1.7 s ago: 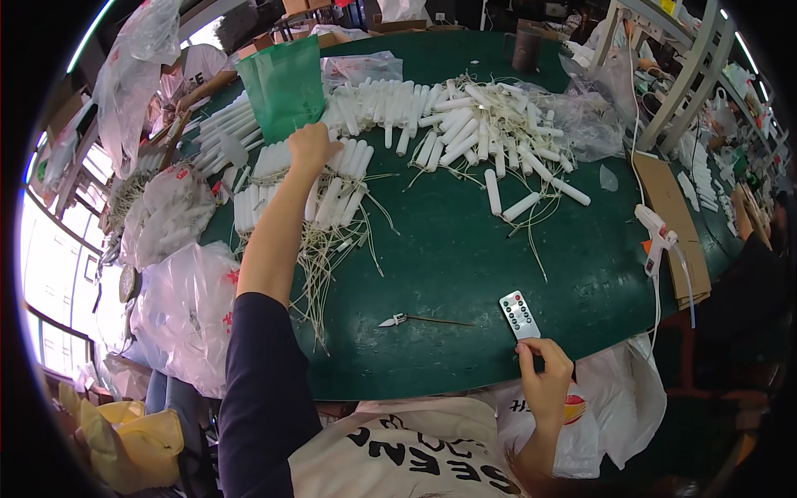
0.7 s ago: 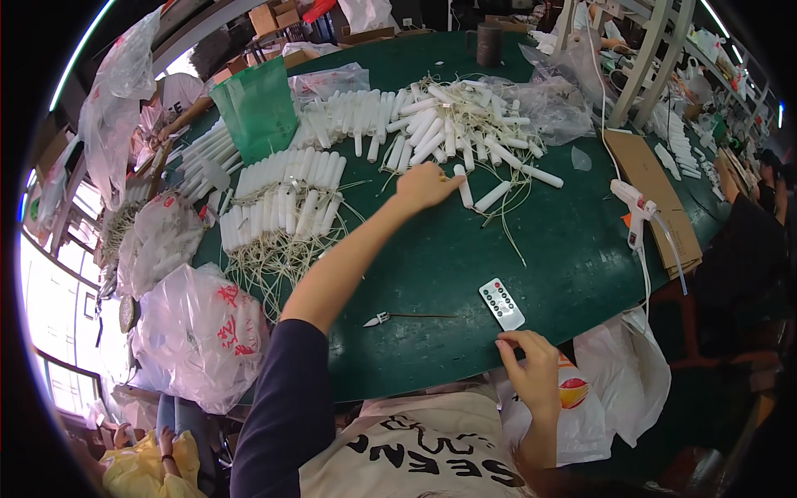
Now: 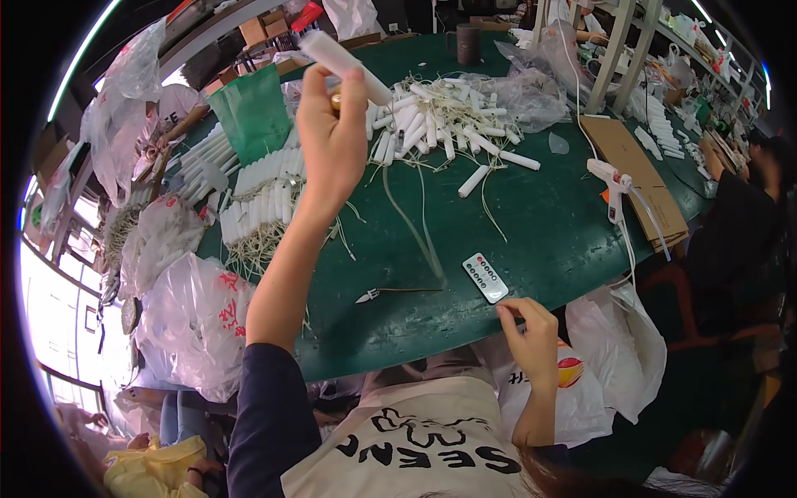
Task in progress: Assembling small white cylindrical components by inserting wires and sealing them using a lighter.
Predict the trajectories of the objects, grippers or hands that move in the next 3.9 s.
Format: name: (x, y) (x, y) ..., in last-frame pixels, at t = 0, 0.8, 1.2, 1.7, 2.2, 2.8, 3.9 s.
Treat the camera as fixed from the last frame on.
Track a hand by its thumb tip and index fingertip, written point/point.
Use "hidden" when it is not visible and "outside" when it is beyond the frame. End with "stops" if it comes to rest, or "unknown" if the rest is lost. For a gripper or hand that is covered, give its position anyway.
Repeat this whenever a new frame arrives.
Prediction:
thin stick with flame-shaped bulb: (398, 291) hidden hidden hidden hidden (425, 274) (418, 337)
white candle tube with string: (346, 67) (449, 337) (445, 333) (448, 334) (450, 333) (470, 322) (445, 347)
yellow batteries: (336, 100) (417, 294) (426, 311) (423, 328) hidden hidden hidden
left hand: (362, 75)/(361, 78) (407, 285)/(420, 250) (416, 302)/(435, 273) (431, 303)/(464, 276) (444, 308)/(461, 275) (423, 279)/(419, 283) (432, 336)/(451, 340)
right hand: (504, 311)/(505, 307) (462, 345)/(460, 329) (456, 343)/(459, 326) (452, 344)/(456, 326) (451, 342)/(453, 324) (473, 330)/(470, 314) (463, 336)/(460, 321)

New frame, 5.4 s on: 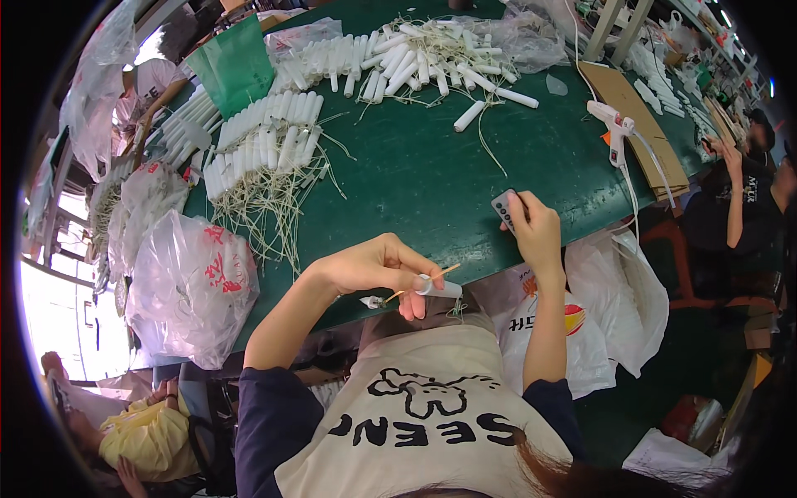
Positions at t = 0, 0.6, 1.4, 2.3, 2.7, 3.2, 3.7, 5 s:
thin stick with flame-shaped bulb: (411, 288) (397, 267) hidden (415, 226) stops
white candle tube with string: (440, 288) (441, 265) (483, 255) (450, 262) (492, 236) (416, 238) (298, 108) (299, 111)
yellow batteries: hidden hidden hidden hidden (402, 231) (381, 228) hidden hidden
left hand: (423, 290)/(438, 293) (421, 257)/(439, 262) (442, 212)/(440, 213) (439, 217)/(432, 257) (403, 194)/(416, 236) (410, 237)/(417, 228) (299, 96)/(281, 109) (297, 102)/(289, 98)
right hand: (513, 195)/(509, 210) (483, 212)/(491, 200) (493, 262)/(489, 242) (476, 264)/(449, 246) (488, 246)/(490, 234) (435, 268)/(442, 244) (476, 240)/(477, 232) (485, 247)/(486, 240)

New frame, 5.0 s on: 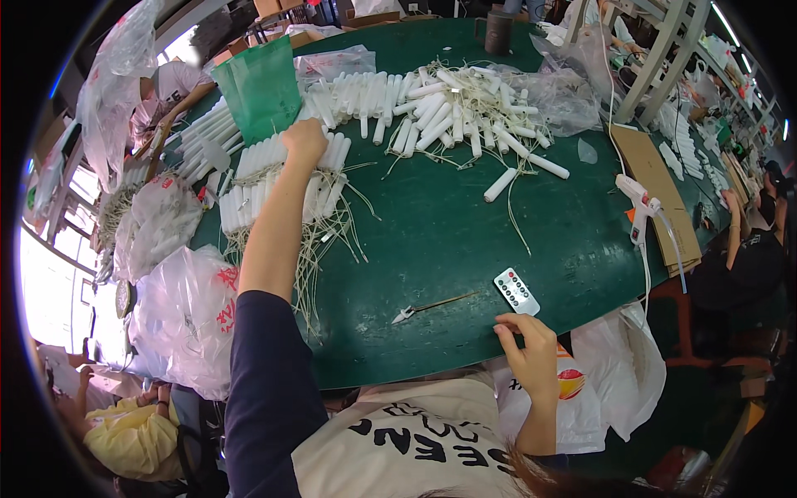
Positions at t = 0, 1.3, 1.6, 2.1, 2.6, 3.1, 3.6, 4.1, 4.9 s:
thin stick with flame-shaped bulb: (433, 305) (433, 305) (433, 305) (433, 305) (433, 305) (433, 305) (433, 305) (441, 313) (457, 328)
white candle tube with string: (501, 184) (387, 163) (408, 325) (448, 412) (458, 367) (465, 366) (461, 358) (463, 356) (491, 344)
yellow batteries: hidden (337, 163) (333, 286) (392, 370) (402, 365) (411, 359) (421, 354) (454, 338) (485, 321)
left hand: (322, 140)/(313, 134) (363, 155)/(348, 182) (367, 301)/(348, 300) (422, 391)/(408, 372) (420, 335)/(442, 308) (436, 346)/(459, 326) (413, 323)/(465, 292) (467, 334)/(492, 307) (467, 316)/(464, 319)
right hand: (501, 327)/(502, 320) (506, 331)/(508, 325) (533, 350)/(547, 331) (453, 425)/(446, 400) (459, 385)/(451, 374) (461, 373)/(456, 359) (459, 372)/(452, 361) (456, 369)/(453, 354) (482, 356)/(477, 345)

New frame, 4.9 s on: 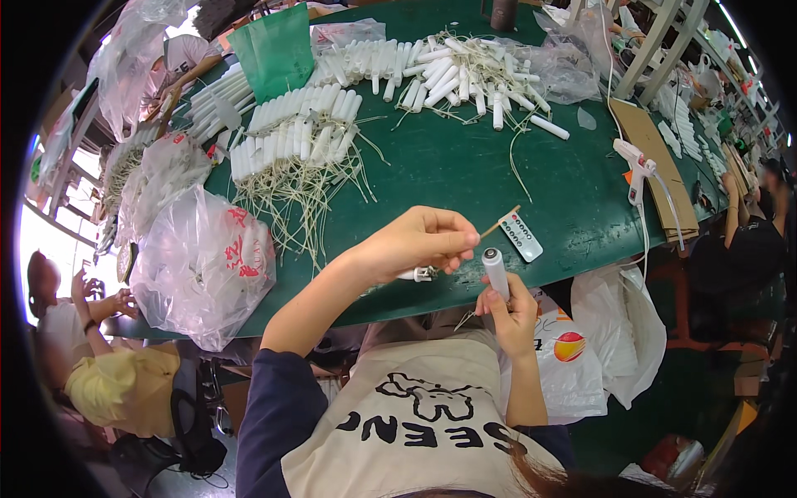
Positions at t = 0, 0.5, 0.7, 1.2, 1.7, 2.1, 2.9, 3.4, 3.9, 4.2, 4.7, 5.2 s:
small remote control: (521, 237) (521, 237) (521, 237) (516, 231) (517, 235) (519, 270) (510, 226) (514, 234) stops
thin stick with flame-shaped bulb: (466, 244) (454, 276) (453, 283) (433, 310) (426, 318) (422, 318) (421, 314) (417, 278) (413, 255) (411, 245) stops
white candle tube with string: (497, 275) (489, 283) (483, 291) (462, 312) (450, 321) (448, 321) (444, 315) (448, 275) (496, 261) (479, 262) (486, 261) (491, 266)
yellow batteries: (491, 255) hidden hidden hidden hidden hidden hidden hidden (479, 244) (468, 247) (450, 252) hidden
left hand: (474, 238)/(471, 245) (474, 265)/(484, 267) (468, 276)/(486, 284) (448, 309)/(462, 313) (440, 317)/(454, 322) (437, 319)/(452, 322) (436, 315)/(449, 318) (436, 269)/(451, 272) (420, 230)/(417, 223) (452, 208)/(461, 232) (463, 221)/(458, 259) (443, 235)/(451, 257)
right hand: (488, 289)/(483, 281) (480, 296)/(478, 282) (474, 303)/(473, 286) (512, 232)/(529, 222) (508, 235)/(527, 226) (526, 248)/(515, 262) (509, 218)/(519, 219) (460, 275)/(463, 250) (491, 272)/(494, 254) (488, 271)/(490, 253) (502, 270)/(496, 249) (482, 281)/(488, 264)

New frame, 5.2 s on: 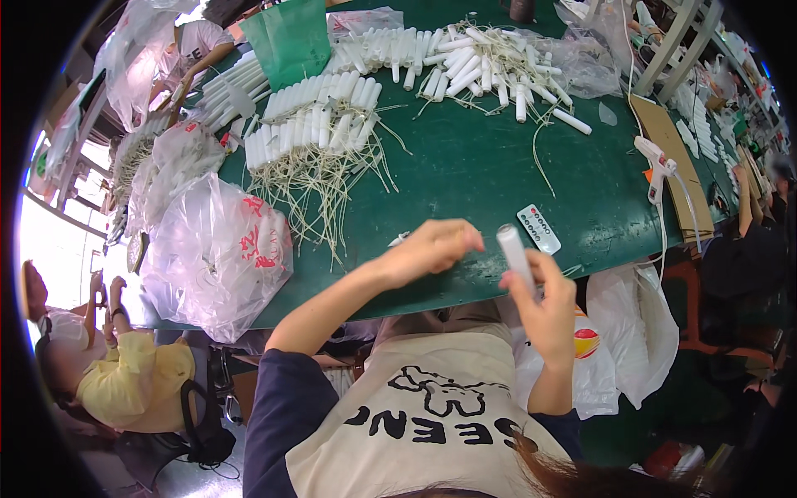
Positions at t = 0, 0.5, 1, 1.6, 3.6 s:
white candle tube with string: (517, 261) (347, 196) (357, 90) (361, 95) hidden
left hand: (470, 228)/(476, 251) (320, 158)/(373, 184) (366, 72)/(336, 85) (371, 95)/(348, 78) (440, 120)/(422, 117)
right hand: (507, 276)/(514, 259) (543, 272)/(552, 252) (528, 242)/(529, 246) (532, 246)/(533, 248) (516, 271)/(518, 269)

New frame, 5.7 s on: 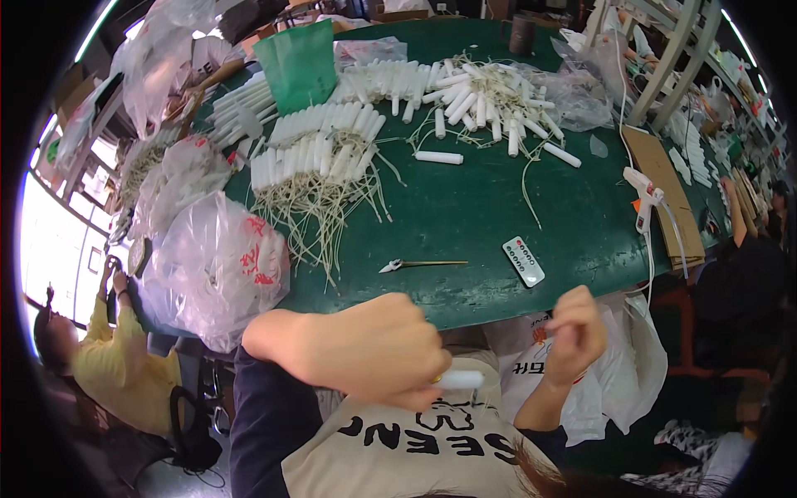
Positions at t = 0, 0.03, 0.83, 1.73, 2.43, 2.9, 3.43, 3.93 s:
thin stick with flame-shaped bulb: (423, 263) (423, 263) (423, 263) hidden (440, 258) (457, 282) (448, 303) (428, 332)
white candle tube with string: (456, 380) (458, 378) (480, 304) (472, 302) (516, 273) (490, 296) (477, 309) (458, 337)
yellow batteries: (436, 377) (439, 375) hidden hidden (517, 245) (479, 274) hidden hidden
left hand: (430, 397)/(403, 370) (432, 393)/(407, 366) (446, 274)/(462, 243) (454, 269)/(487, 243) (438, 262)/(435, 249) (473, 268)/(472, 267) (467, 296)/(480, 305) (449, 334)/(457, 338)
right hand: (559, 323)/(551, 320) (532, 344)/(529, 327) (480, 318)/(481, 303) (474, 316)/(468, 300) (522, 291)/(499, 292) (494, 308)/(478, 302) (483, 322)/(469, 310) (506, 256)/(529, 245)

